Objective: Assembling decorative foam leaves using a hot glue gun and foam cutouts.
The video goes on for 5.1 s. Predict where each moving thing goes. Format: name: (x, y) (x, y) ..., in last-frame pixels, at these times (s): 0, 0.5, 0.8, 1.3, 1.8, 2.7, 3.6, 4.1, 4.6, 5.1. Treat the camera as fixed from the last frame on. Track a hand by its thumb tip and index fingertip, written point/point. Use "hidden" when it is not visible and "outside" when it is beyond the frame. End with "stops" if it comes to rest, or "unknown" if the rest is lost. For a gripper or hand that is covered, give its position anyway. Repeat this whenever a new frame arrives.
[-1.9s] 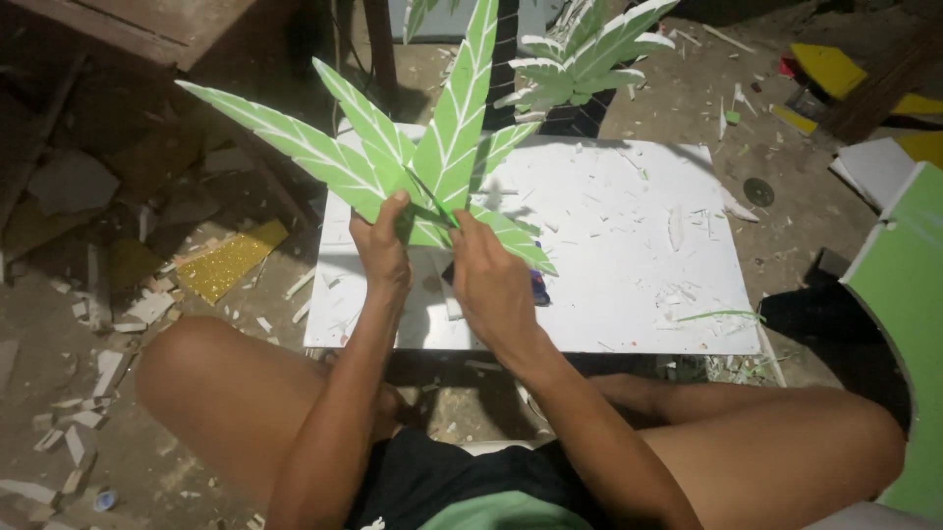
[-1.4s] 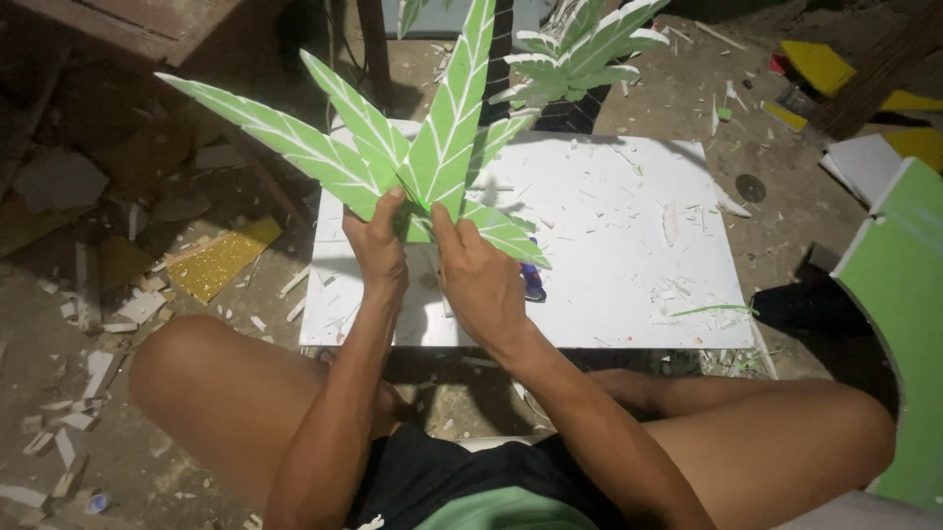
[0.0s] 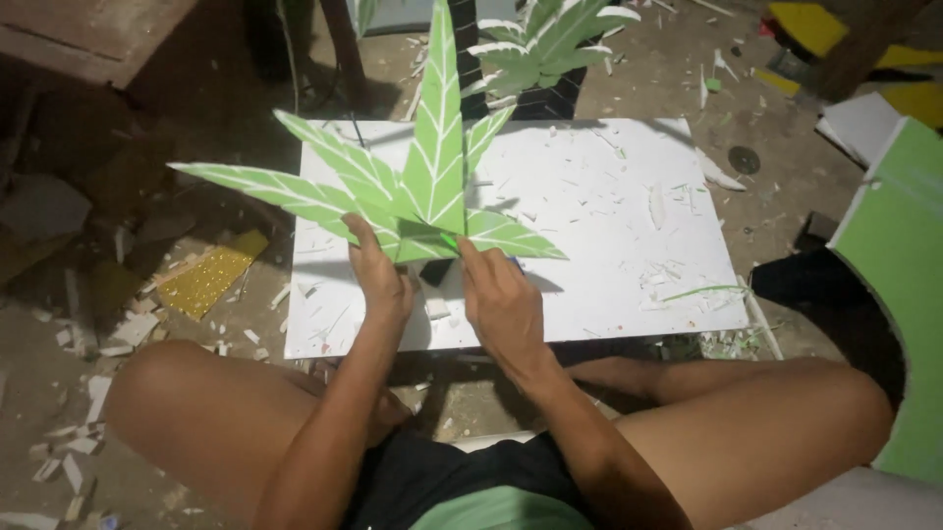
green foam leaf cluster: (398, 215) (442, 246) stops
long green foam leaf: (439, 132) (499, 139) (443, 141) (449, 134) (428, 128) (292, 171) (293, 166) (289, 164) (276, 147) (300, 127)
green craft knife: (449, 240) (519, 234) (482, 248) (469, 247) (467, 238) (434, 170) (418, 184) (405, 195) (445, 231) (434, 226)
left hand: (343, 209)/(365, 204) (381, 239)/(368, 254) (453, 192)/(404, 154) (454, 204)/(432, 179) (441, 185)/(419, 161) (370, 156)/(345, 148) (369, 157)/(349, 154) (356, 152)/(340, 150) (341, 147)/(328, 149) (346, 146)/(340, 152)
right hand: (468, 264)/(460, 240) (538, 261)/(527, 235) (513, 269)/(495, 246) (501, 270)/(482, 241) (507, 264)/(479, 231) (447, 190)/(445, 174) (425, 203)/(428, 192) (413, 217)/(414, 207) (444, 258)/(449, 258) (401, 237)/(420, 224)

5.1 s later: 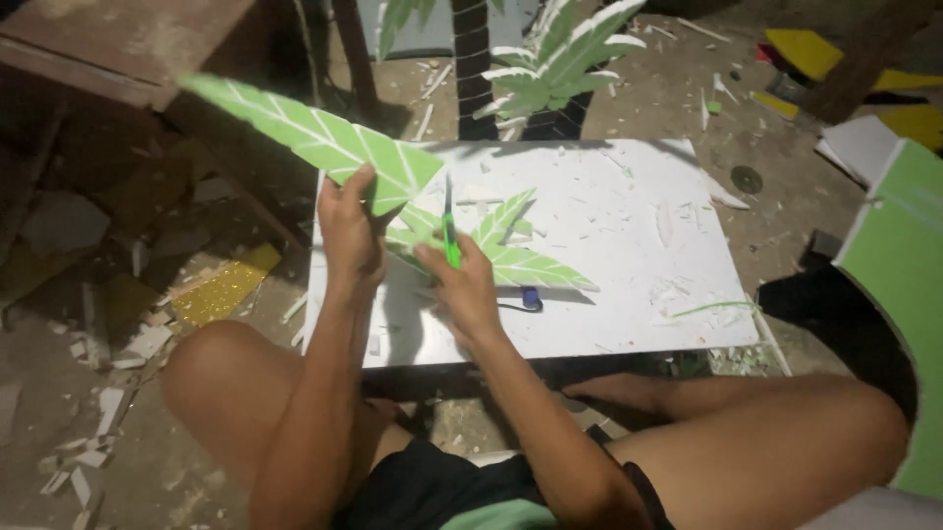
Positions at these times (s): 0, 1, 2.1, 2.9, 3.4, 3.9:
long green foam leaf: (327, 141) (357, 127) (362, 121) (465, 159) (474, 175) (469, 182)
green craft knife: (449, 236) (443, 209) (431, 218) (627, 293) (617, 288) (603, 282)
left hand: (369, 159)/(362, 164) (386, 174)/(377, 166) (391, 173)/(382, 167) (462, 209)/(447, 192) (463, 218)/(451, 201) (457, 213)/(449, 197)
right hand: (418, 246)/(435, 234) (456, 230)/(456, 208) (433, 240)/(433, 225) (591, 281)/(609, 301) (584, 275)/(605, 287) (576, 273)/(588, 279)

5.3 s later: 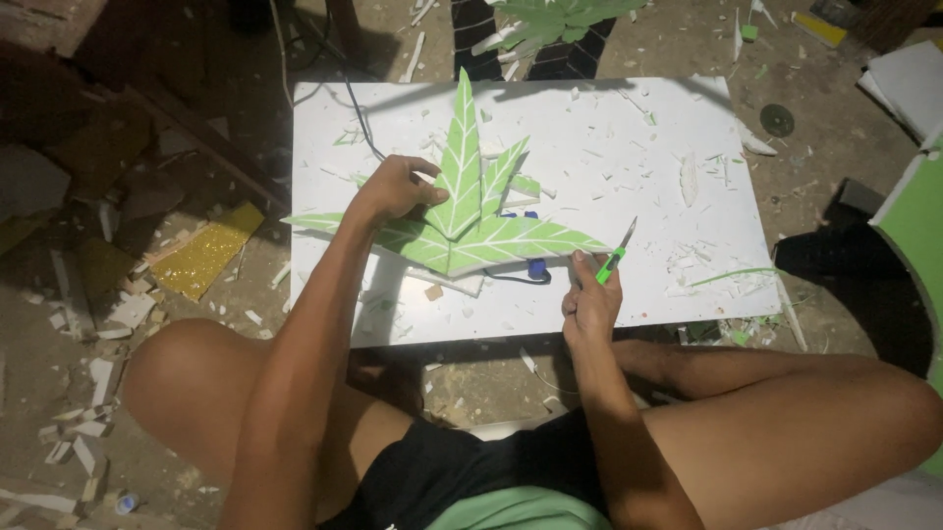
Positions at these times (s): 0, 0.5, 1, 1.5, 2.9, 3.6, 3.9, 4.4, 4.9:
long green foam leaf: (461, 162) (455, 162) (452, 162) (451, 161) (396, 80) (395, 75) (388, 73) (399, 76) (388, 68)
green craft knife: (613, 261) (615, 260) (614, 261) (614, 261) (498, 191) (491, 179) (488, 184) (480, 181) (465, 191)
left hand: (447, 200)/(440, 179) (445, 198)/(436, 179) (443, 202)/(433, 184) (445, 199)/(431, 183) (433, 150)/(418, 153) (431, 147)/(422, 146) (427, 146)/(418, 147) (432, 141)/(418, 151) (421, 138)/(412, 138)
right hand: (580, 252)/(595, 254) (580, 253)/(596, 255) (582, 252)/(597, 254) (581, 253)/(596, 252) (508, 218)/(509, 192) (506, 205)/(505, 183) (499, 211)/(499, 184) (486, 201)/(490, 179) (472, 237)/(475, 196)

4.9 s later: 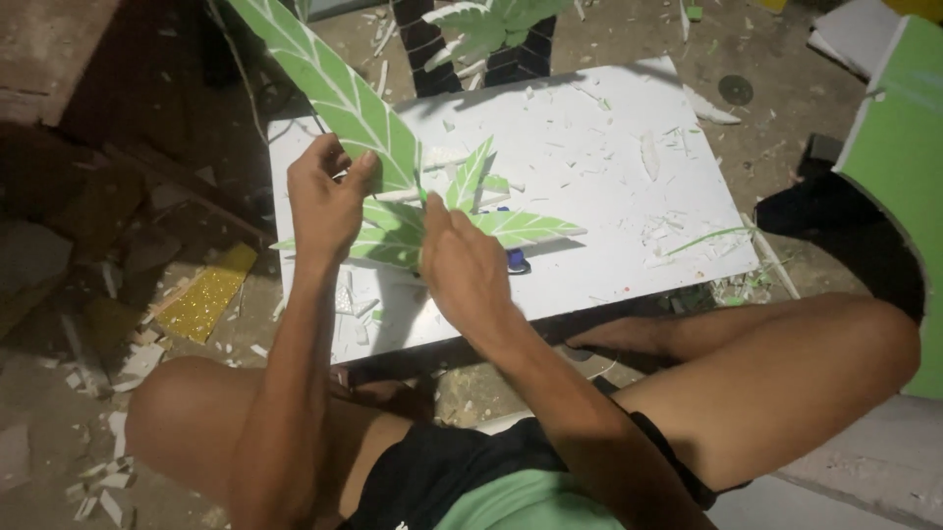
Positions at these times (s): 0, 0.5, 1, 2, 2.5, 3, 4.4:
green foam leaf cluster: (418, 233) (418, 233) (418, 233) (421, 209) (416, 212) (409, 223) (327, 313)
long green foam leaf: (336, 91) (344, 95) (421, 138) (441, 164) (443, 167) (439, 171) (368, 142)
green craft knife: (423, 193) (427, 240) (534, 259) (483, 245) (486, 250) (490, 251) (485, 261)
left hand: (376, 150)/(368, 151) (372, 143)/(357, 152) (415, 185)/(405, 160) (421, 205)/(417, 177) (423, 212)/(417, 177) (424, 223)/(419, 182) (389, 240)/(370, 225)
right hand: (435, 234)/(435, 197) (438, 282)/(438, 240) (496, 265)/(516, 277) (442, 259)/(466, 266) (445, 258)/(469, 265) (447, 261)/(470, 264) (432, 271)/(471, 267)

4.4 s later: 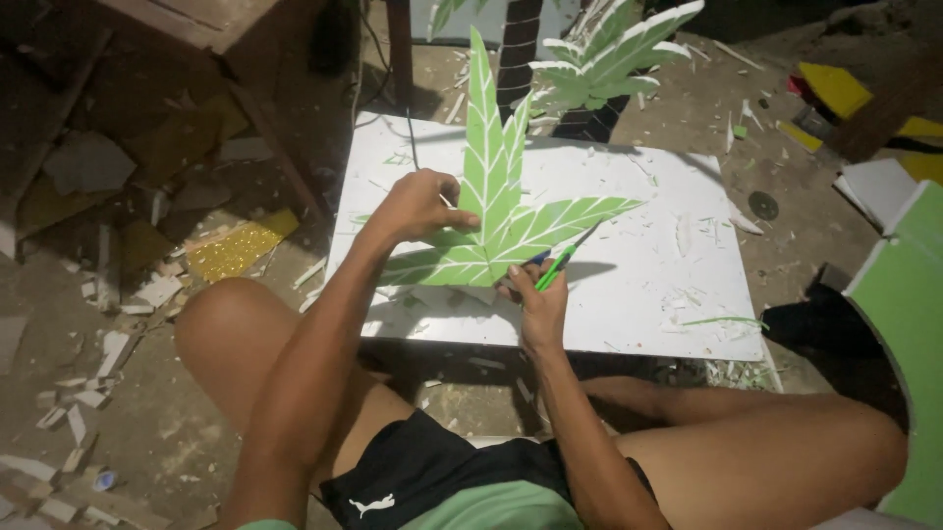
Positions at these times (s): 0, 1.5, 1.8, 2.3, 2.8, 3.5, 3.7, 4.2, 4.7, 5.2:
green foam leaf cluster: (495, 247) (514, 247) (515, 246) (462, 248) (473, 246) (504, 239) (511, 237) (521, 240) (521, 242) (593, 223)
long green foam leaf: (483, 140) (503, 141) (503, 139) (481, 131) (490, 141) (489, 143) (486, 135) (494, 136) (490, 138) (413, 122)
green craft knife: (557, 266) (561, 273) (560, 273) (547, 269) (542, 271) (554, 269) (559, 270) (561, 273) (563, 269) (576, 244)
left hand: (474, 227)/(455, 210) (490, 217)/(467, 215) (484, 212)/(467, 212) (460, 214)/(448, 212) (468, 220)/(453, 214) (473, 212)/(464, 174) (473, 209)/(464, 186) (484, 216)/(471, 195) (482, 212)/(471, 195) (477, 165)/(455, 154)
right hand: (509, 262)/(540, 269) (516, 263)/(543, 276) (514, 265)/(542, 276) (497, 262)/(528, 270) (495, 269)/(521, 273) (508, 263)/(532, 270) (511, 264)/(534, 267) (517, 265)/(545, 274) (517, 260)/(542, 267) (565, 257)/(557, 266)

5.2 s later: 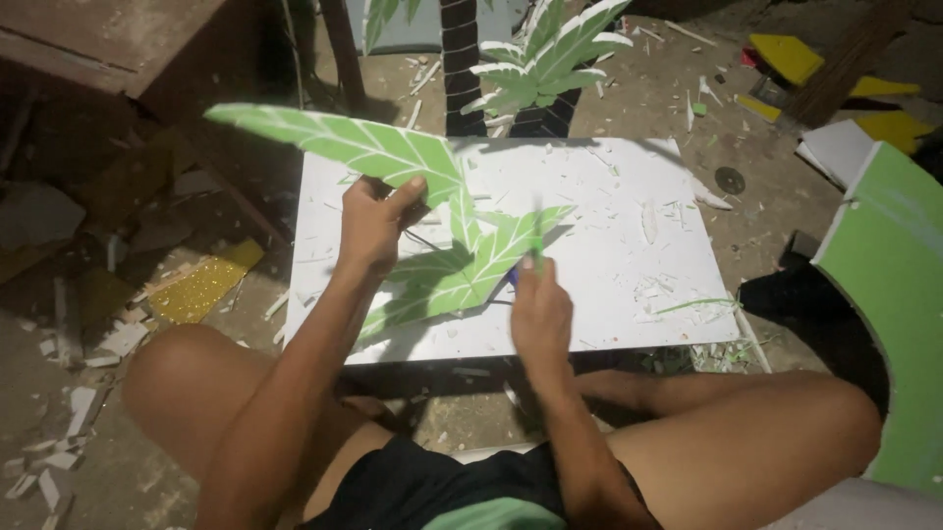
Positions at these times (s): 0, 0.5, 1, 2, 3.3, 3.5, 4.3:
green foam leaf cluster: (469, 268) (469, 268) (469, 268) (474, 263) (480, 245) (489, 243) (494, 240)
long green foam leaf: (354, 144) (336, 151) (334, 143) (413, 190) (448, 140) (454, 139) (426, 133)
green craft knife: (536, 247) (461, 209) (451, 198) (519, 288) (529, 270) (535, 270) (539, 271)
left hand: (424, 180)/(404, 170) (415, 176)/(393, 168) (409, 172)/(388, 164) (440, 239)/(423, 235) (451, 208)/(437, 185) (449, 199)/(437, 198) (449, 189)/(434, 187)
right hand: (525, 263)/(522, 272) (456, 231)/(466, 213) (444, 218)/(452, 210) (484, 296)/(498, 304) (482, 267)/(506, 272) (487, 266)/(510, 273) (490, 263)/(516, 272)

